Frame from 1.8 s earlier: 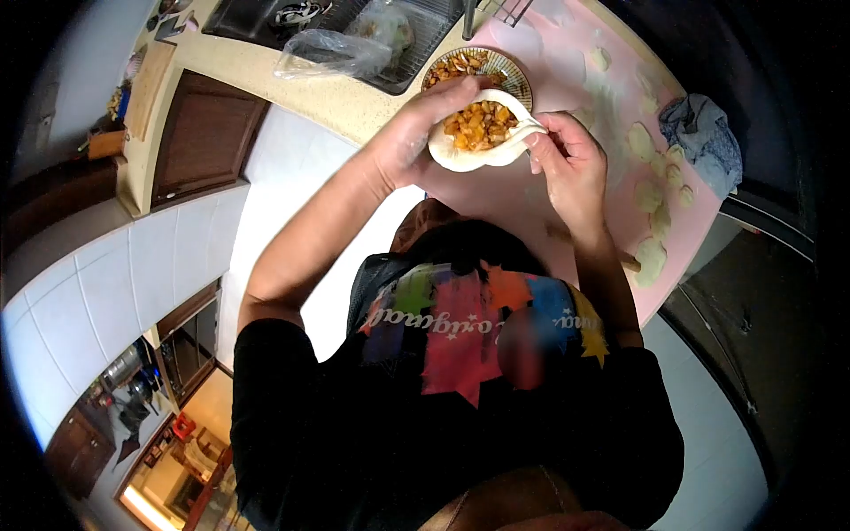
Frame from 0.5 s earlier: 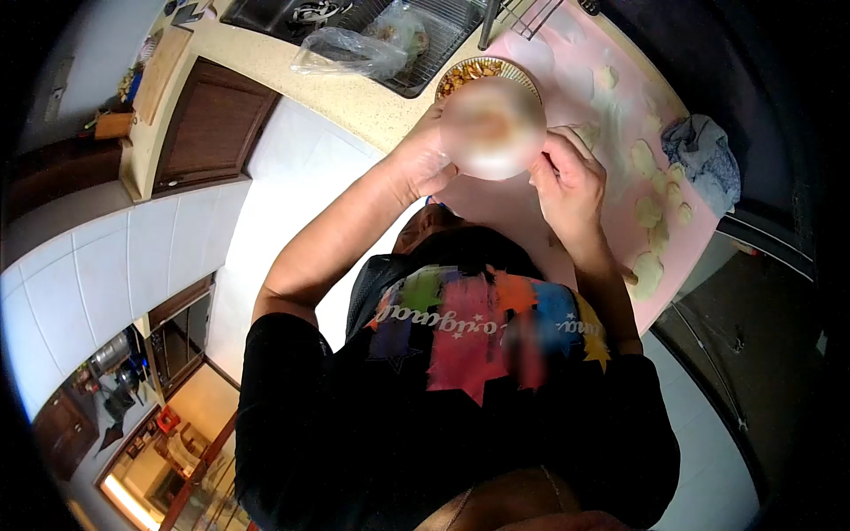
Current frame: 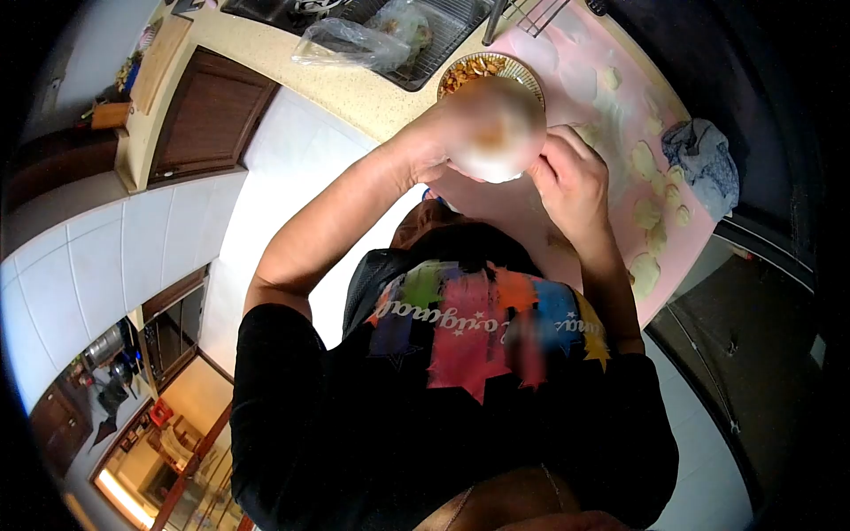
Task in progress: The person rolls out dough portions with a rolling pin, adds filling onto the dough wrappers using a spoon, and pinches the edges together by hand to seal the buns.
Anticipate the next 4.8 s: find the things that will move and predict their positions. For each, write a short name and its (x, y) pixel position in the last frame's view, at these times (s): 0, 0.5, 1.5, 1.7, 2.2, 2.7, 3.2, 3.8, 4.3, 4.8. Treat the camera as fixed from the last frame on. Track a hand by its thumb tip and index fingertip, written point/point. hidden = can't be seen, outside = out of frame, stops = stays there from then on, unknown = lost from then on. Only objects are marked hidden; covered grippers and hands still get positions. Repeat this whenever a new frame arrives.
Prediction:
filled white bun: (494, 135) (507, 129) (502, 128) (489, 135) (483, 147) (478, 136) (473, 163) (496, 147) (527, 130) (541, 193)
left hand: (508, 125)/(515, 114) (511, 85)/(524, 81) (449, 61)/(508, 80) (444, 73)/(508, 94) (453, 75)/(509, 108) (420, 67)/(509, 90) (460, 64)/(517, 121) (456, 74)/(518, 110) (465, 77)/(522, 83) (507, 100)/(569, 134)
right hand: (511, 161)/(528, 137) (529, 142)/(538, 133) (531, 141)/(540, 134) (511, 143)/(531, 126) (512, 146)/(530, 129) (509, 146)/(533, 124) (500, 187)/(506, 162) (524, 162)/(524, 122) (550, 144)/(548, 127) (516, 226)/(525, 166)

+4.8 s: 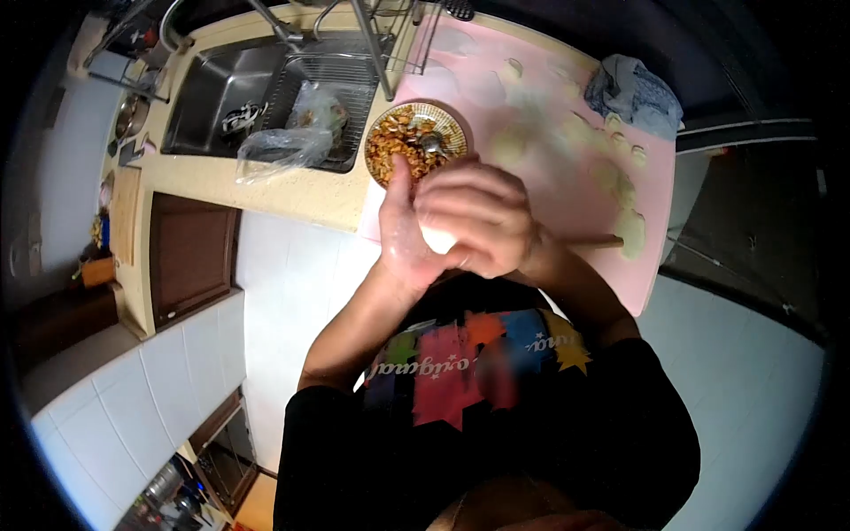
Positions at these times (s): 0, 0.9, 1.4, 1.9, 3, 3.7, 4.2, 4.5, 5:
filled white bun: (438, 234) (562, 135) (506, 34) (512, 49) hidden hidden hidden hidden hidden
large dough portion: (507, 143) (507, 143) (507, 143) (507, 143) hidden (516, 188) (505, 207) (498, 211) (487, 210)
wooden rolling pin: (568, 243) (568, 243) (568, 243) (568, 243) (568, 243) (547, 247) (509, 205) (504, 219) (493, 213)
left hand: (391, 159)/(456, 159) (515, 185)/(541, 198) (504, 197)/(513, 200) (509, 195)/(514, 200) (517, 179)/(498, 164) (526, 199)/(513, 176) (500, 216)/(477, 188) (504, 240)/(478, 213) (478, 233)/(469, 224)
right hand: (439, 270)/(424, 213) (563, 121)/(545, 118) (497, 43)/(497, 26) (506, 110)/(502, 90) (489, 169)/(487, 138) (556, 245)/(549, 232) (518, 200)/(517, 176) (523, 218)/(521, 193) (496, 202)/(492, 178)

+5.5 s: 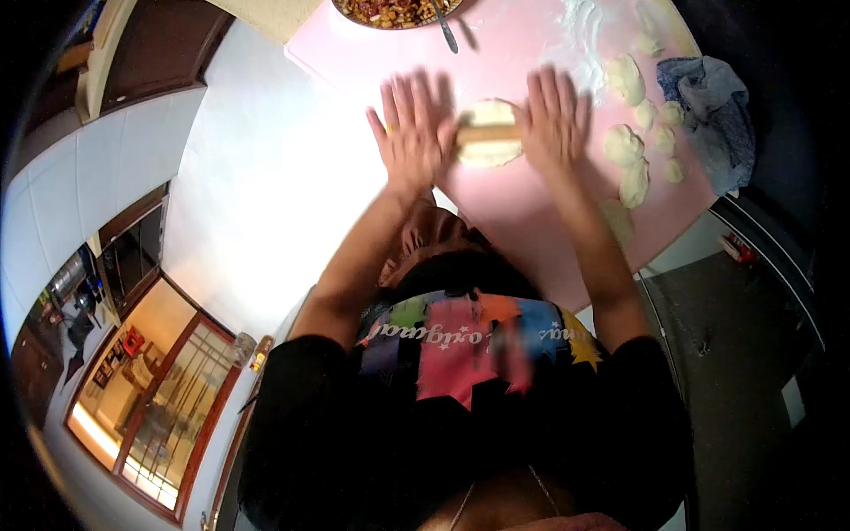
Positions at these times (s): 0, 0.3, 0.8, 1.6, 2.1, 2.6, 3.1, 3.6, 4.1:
large dough portion: (487, 133) (491, 129) (484, 120) (503, 141) (499, 133) (492, 131) (488, 119) (485, 128) (500, 131)
wooden rolling pin: (487, 134) (486, 151) (482, 144) (515, 155) (510, 150) (508, 145) (510, 143) (510, 141) (513, 209)
left hand: (461, 120)/(413, 79) (472, 166)/(440, 118) (463, 163)/(435, 117) (507, 120)/(493, 101) (502, 122)/(484, 106) (501, 102)/(483, 102) (485, 106)/(471, 110) (473, 124)/(456, 123) (494, 126)/(474, 117)
right hand: (515, 106)/(537, 74) (518, 143)/(537, 110) (510, 154)/(512, 123) (508, 103)/(532, 78) (509, 92)/(535, 70) (510, 92)/(533, 69) (514, 89)/(536, 70) (503, 87)/(530, 64) (549, 204)/(553, 193)

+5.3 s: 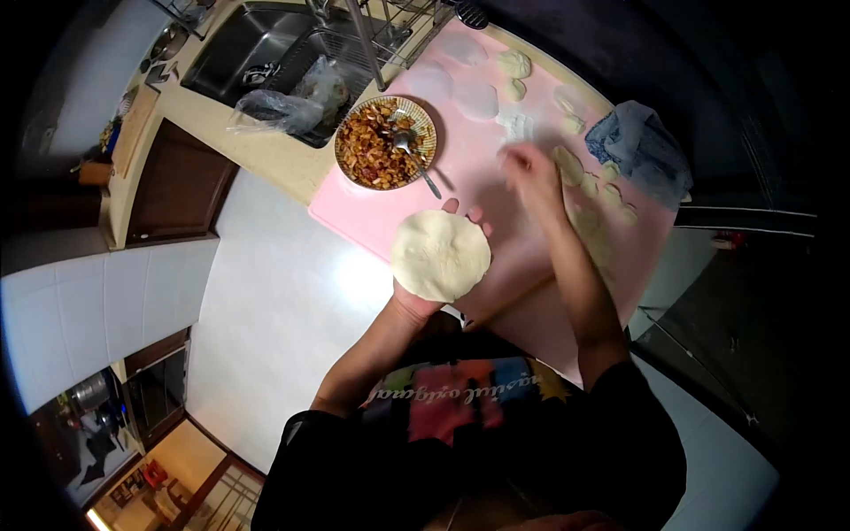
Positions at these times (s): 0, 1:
large dough portion: (440, 255) (385, 240)
wooden rolling pin: (515, 300) (517, 248)
left hand: (416, 218)/(453, 201) (368, 205)/(407, 199)
right hand: (501, 159)/(502, 155) (510, 259)/(512, 247)

